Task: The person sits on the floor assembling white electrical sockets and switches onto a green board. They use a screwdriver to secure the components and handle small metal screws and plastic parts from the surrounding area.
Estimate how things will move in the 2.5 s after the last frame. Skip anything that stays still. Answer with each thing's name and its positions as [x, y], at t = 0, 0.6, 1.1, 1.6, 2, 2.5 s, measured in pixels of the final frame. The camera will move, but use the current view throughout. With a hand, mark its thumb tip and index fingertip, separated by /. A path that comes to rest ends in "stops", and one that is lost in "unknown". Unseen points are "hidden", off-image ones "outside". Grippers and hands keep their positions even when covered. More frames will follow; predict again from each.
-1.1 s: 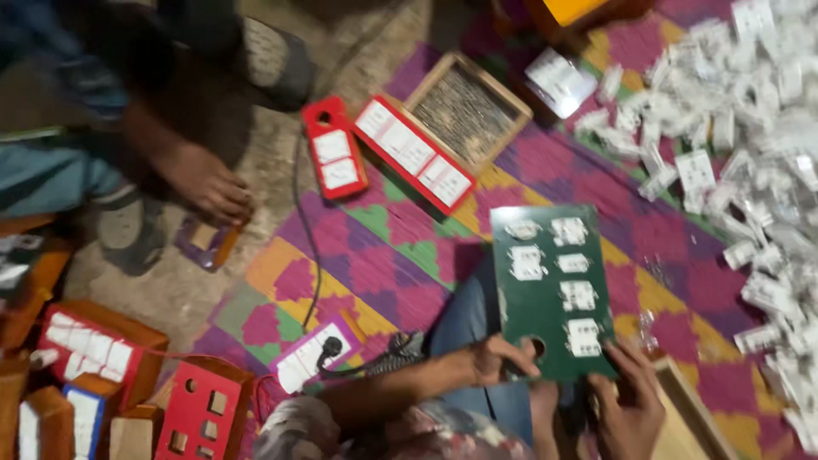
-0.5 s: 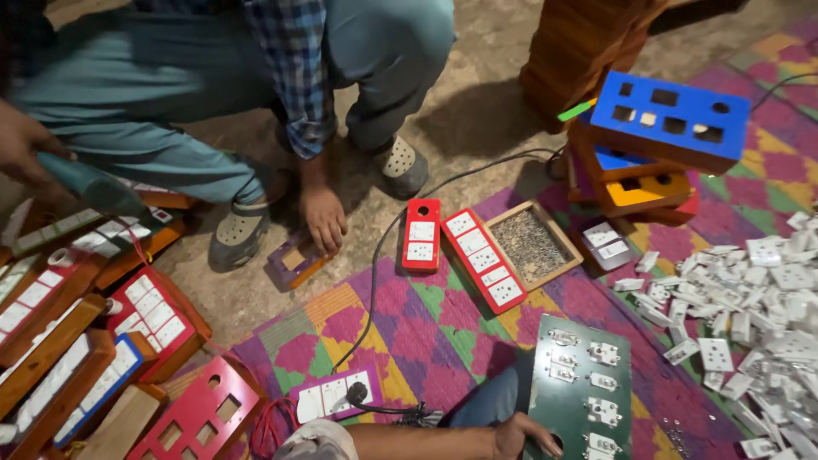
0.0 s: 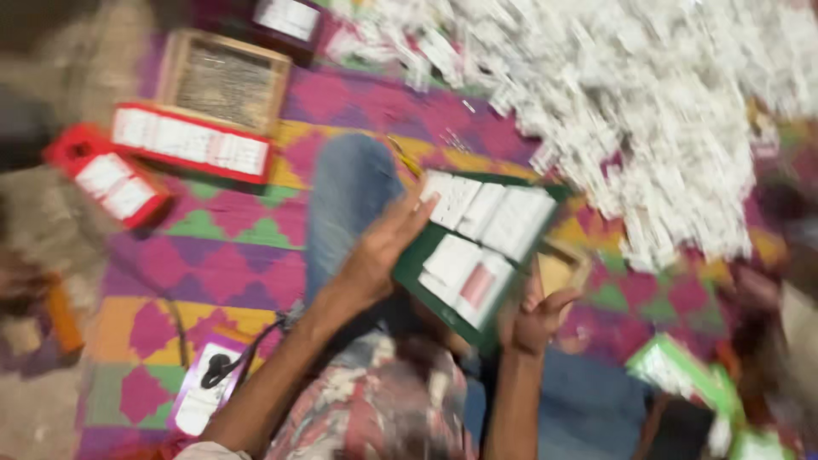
green switchboard panel with white sockets: [478, 250] [502, 207] [457, 173] [497, 195] [475, 203] [465, 206]
left hand: [410, 255]/[420, 213] [432, 243]/[438, 171] [422, 130]/[420, 138] [566, 156]/[547, 145] [535, 188]/[537, 167] [521, 174]/[520, 169]
right hand: [513, 264]/[515, 247] [557, 215]/[546, 210] [511, 248]/[508, 220] [500, 240]/[505, 239] [501, 254]/[502, 259] [508, 237]/[539, 219]

